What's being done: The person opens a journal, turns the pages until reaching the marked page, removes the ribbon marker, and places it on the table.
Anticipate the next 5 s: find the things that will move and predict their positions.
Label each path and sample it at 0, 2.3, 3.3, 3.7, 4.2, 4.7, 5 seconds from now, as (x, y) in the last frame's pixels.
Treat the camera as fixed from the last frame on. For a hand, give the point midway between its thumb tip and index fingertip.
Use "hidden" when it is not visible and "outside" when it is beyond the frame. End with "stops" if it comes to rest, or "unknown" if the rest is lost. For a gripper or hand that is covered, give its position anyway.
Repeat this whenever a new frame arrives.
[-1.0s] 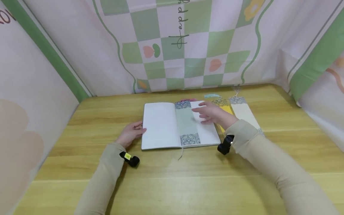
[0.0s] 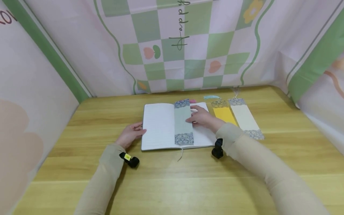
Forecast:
pale blue-green bookmark: (183, 122) (265, 115) stops
right hand: (195, 114) (276, 110) (248, 102) (226, 107) (205, 108) (201, 110) (201, 110)

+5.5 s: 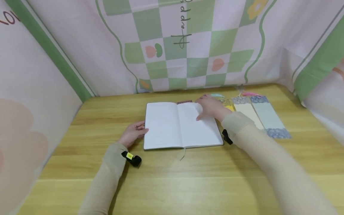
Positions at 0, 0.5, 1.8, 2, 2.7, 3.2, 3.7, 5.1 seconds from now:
right hand: (204, 110) (206, 104) (179, 138) (180, 138) (199, 119) (203, 112) (204, 110) (207, 106)

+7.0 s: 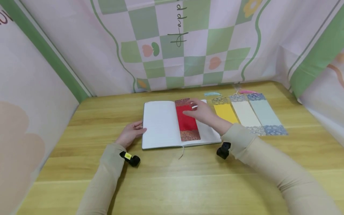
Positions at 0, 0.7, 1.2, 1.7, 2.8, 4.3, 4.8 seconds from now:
red bookmark: (187, 119) (187, 120) (185, 120) (184, 119) (204, 118) (291, 108) (290, 112)
right hand: (192, 108) (200, 110) (193, 110) (194, 110) (212, 107) (299, 99) unknown

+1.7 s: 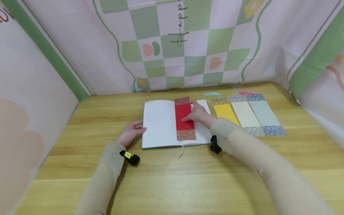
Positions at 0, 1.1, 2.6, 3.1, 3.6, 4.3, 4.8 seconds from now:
red bookmark: (184, 118) (204, 117) (290, 109) (290, 112) (290, 116) stops
left hand: (152, 124) (152, 125) (152, 124) (153, 125) (153, 124) (155, 114) (174, 102)
right hand: (194, 110) (212, 107) (298, 100) unknown

